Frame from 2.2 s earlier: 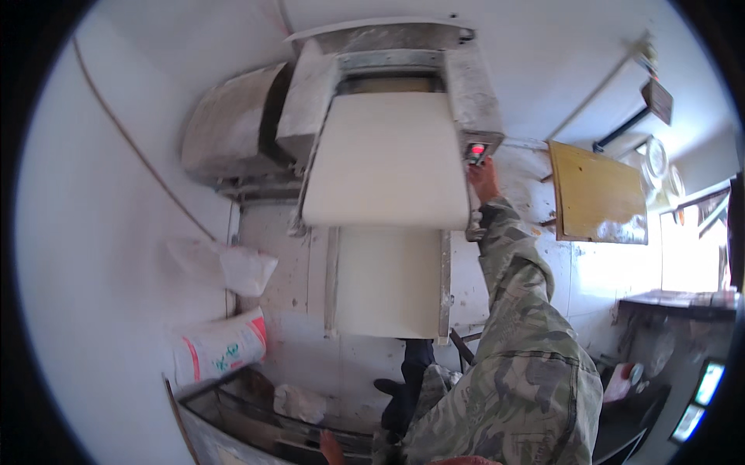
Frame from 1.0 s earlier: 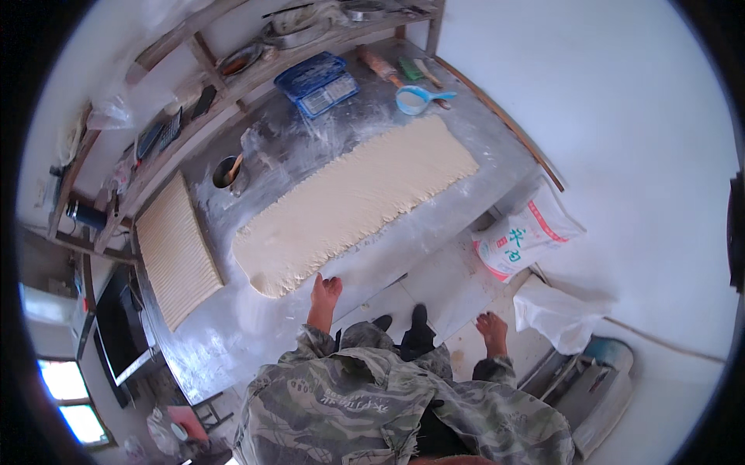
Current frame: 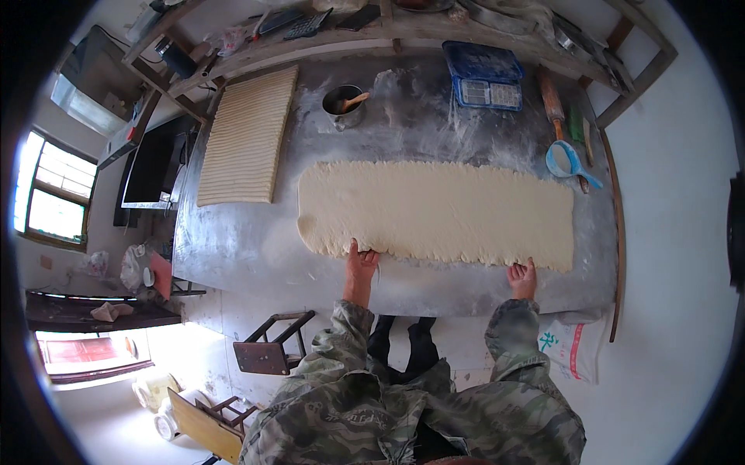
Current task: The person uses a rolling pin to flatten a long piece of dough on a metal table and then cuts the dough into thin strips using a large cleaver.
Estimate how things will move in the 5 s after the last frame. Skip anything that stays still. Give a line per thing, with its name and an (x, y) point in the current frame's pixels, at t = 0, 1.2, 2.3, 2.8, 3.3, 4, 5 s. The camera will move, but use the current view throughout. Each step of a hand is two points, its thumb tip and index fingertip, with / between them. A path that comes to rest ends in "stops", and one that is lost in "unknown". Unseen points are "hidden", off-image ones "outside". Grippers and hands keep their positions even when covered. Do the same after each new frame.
long flat dough sheet: (440, 213) (420, 234) (422, 244) stops
wooden rolling pin: (551, 99) (551, 99) (551, 99) (551, 99) (548, 101) (559, 113) (323, 257)
light blue plastic flour scoop: (563, 160) (563, 160) (563, 160) (535, 148) (513, 127) stops
left hand: (352, 238)/(364, 238) (297, 212)/(288, 203) (423, 222)/(414, 202) (435, 236)/(425, 222) (434, 256)/(426, 243) (429, 270)/(420, 259) (276, 236)/(277, 246)
right hand: (531, 258)/(522, 259) (514, 259)/(523, 256) (570, 209)/(573, 207) (540, 161)/(538, 164) (554, 131)/(559, 134) (574, 161)/(573, 169) (388, 262)/(390, 249)

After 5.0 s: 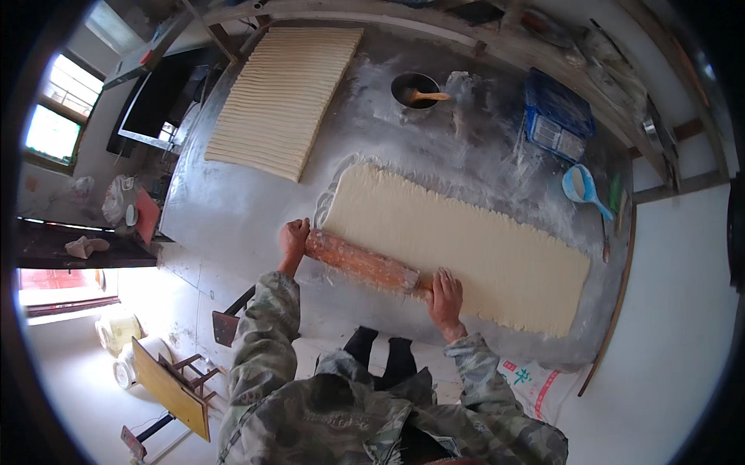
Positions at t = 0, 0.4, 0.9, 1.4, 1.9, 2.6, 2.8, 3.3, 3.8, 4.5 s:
wooden rolling pin: (362, 262) (388, 215) (390, 199) (388, 206) (449, 224) (445, 233) (463, 292) (488, 248) (488, 245) (529, 260)
left hand: (308, 219)/(305, 228) (333, 170)/(328, 180) (338, 154)/(331, 165) (333, 166)/(327, 176) (404, 165)/(395, 175) (397, 191)/(390, 201) (412, 251)/(404, 261) (442, 204)/(434, 211) (446, 205)/(435, 213) (491, 221)/(479, 229)
right hand: (432, 287)/(437, 274) (459, 225)/(466, 216) (470, 205)/(473, 201) (469, 214)/(472, 211) (528, 229)/(533, 224) (523, 245)/(525, 241) (533, 297)/(538, 292) (553, 257)/(556, 253) (558, 256)/(557, 254) (584, 268)/(586, 263)

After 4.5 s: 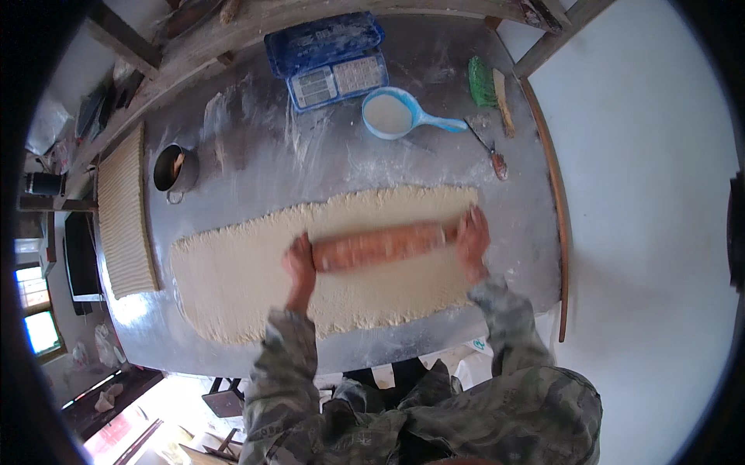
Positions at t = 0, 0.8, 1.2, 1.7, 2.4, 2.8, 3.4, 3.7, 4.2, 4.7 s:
long flat dough sheet: (332, 277) (332, 277) (332, 277) (332, 277) (332, 277) (332, 277) (332, 277) (332, 277) (321, 260) (320, 258)
wooden rolling pin: (378, 246) (429, 268) (421, 224) (438, 177) (440, 247) (448, 209) (517, 203) (519, 184) (491, 187) (491, 187)
left hand: (304, 233)/(305, 244) (346, 242)/(345, 254) (342, 216)/(340, 228) (357, 152)/(351, 165) (353, 234)/(350, 245) (362, 185)/(356, 198) (371, 221)/(373, 213) (228, 295)/(226, 290) (185, 314)/(185, 307) (178, 271)/(179, 260)
right hand: (465, 216)/(469, 206) (506, 238)/(507, 233) (491, 203)/(492, 210) (508, 156)/(509, 163) (499, 222)/(502, 217) (506, 194)/(511, 198) (529, 255)/(532, 254) (529, 243)/(535, 232) (470, 246)/(475, 230) (471, 194)/(478, 182)

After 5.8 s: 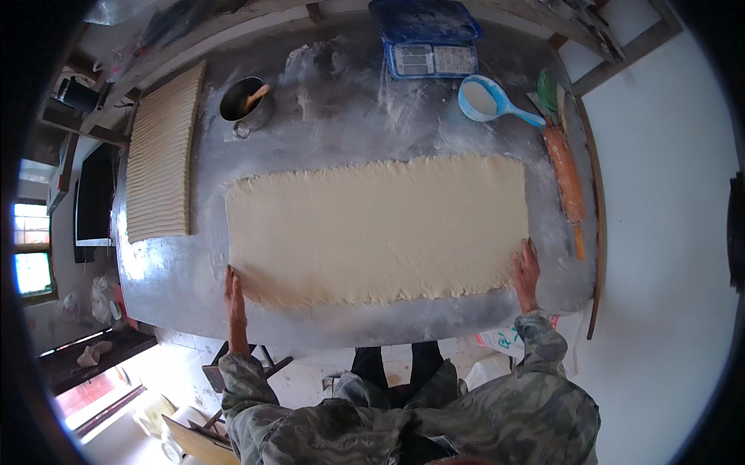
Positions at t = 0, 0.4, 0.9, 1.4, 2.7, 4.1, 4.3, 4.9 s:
wooden rolling pin: (565, 174) (565, 174) (565, 174) (565, 174) (569, 174) (255, 309) (250, 282) (255, 287)
left hand: (241, 275)/(231, 263) (218, 246)/(220, 239) (230, 252)/(231, 242) (217, 243)/(219, 234) (245, 298)/(240, 292) (234, 275)/(237, 277) (231, 258)/(233, 260) (234, 264)/(236, 266)
right hand: (517, 256)/(526, 241) (528, 251)/(538, 237) (513, 262)/(525, 247) (525, 240)/(530, 228) (569, 231)/(576, 222) (369, 281)/(371, 264) (366, 257)/(370, 239) (370, 265)/(374, 247)

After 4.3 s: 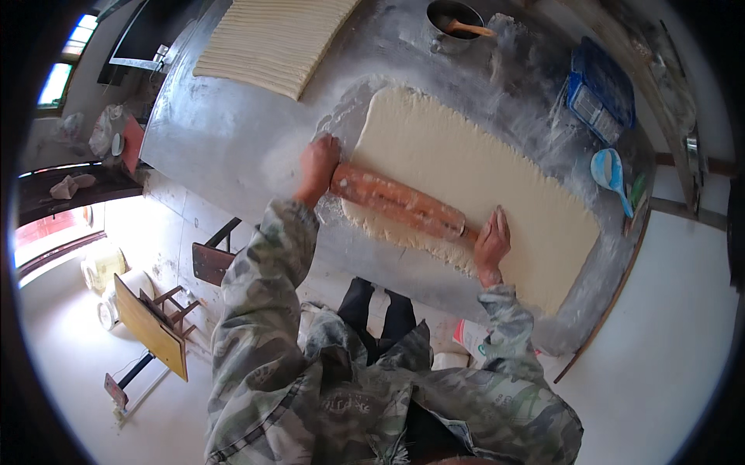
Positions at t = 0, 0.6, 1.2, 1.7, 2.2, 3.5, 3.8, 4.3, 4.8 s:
wooden rolling pin: (398, 202) (399, 209) (409, 180) (413, 171) (433, 159) (513, 250) (527, 217) (534, 214) (545, 190)
left hand: (332, 154)/(330, 157) (329, 161)/(327, 163) (331, 147)/(330, 148) (326, 152)/(328, 146) (347, 120)/(344, 125) (424, 188)/(432, 165) (445, 148)/(450, 124) (445, 158)/(455, 136) (460, 125)/(469, 109)
right hand: (483, 231)/(491, 217) (480, 239)/(489, 225) (485, 216)/(494, 203) (486, 215)/(493, 203) (508, 189)/(513, 183) (531, 278)/(540, 267) (550, 238)/(556, 229) (551, 246)/(558, 239) (565, 214)/(570, 210)

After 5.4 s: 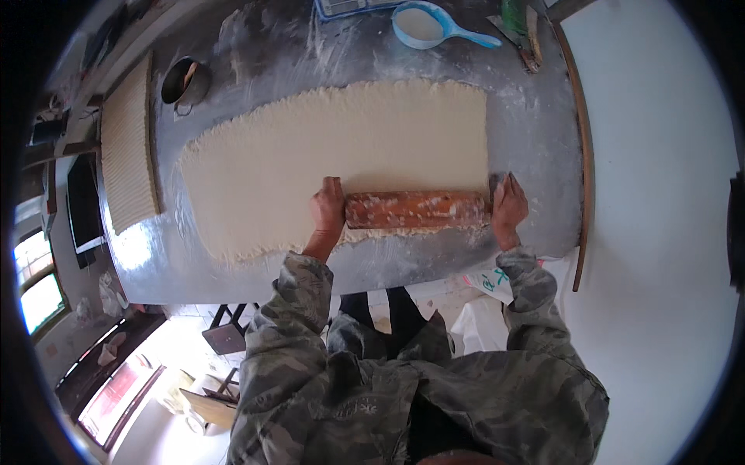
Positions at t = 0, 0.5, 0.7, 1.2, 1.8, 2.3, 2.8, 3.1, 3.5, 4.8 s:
wooden rolling pin: (414, 210) (414, 221) (406, 190) (414, 143) (412, 97) (438, 183) (418, 100) (444, 196) (432, 217) (418, 115)
left hand: (339, 182)/(337, 183) (336, 204)/(334, 208) (324, 169)/(321, 173) (333, 124)/(329, 128) (328, 73)/(323, 80) (355, 171)/(356, 173) (332, 88)/(333, 95) (364, 197)/(363, 196) (355, 207)/(351, 211) (330, 104)/(324, 95)
right hand: (501, 186)/(507, 175) (497, 203)/(503, 185) (492, 156)/(497, 143) (498, 115)/(503, 113) (500, 68)/(500, 72) (518, 155)/(519, 162) (499, 74)/(501, 84) (520, 170)/(520, 176) (514, 192)/(516, 186) (498, 88)/(501, 91)

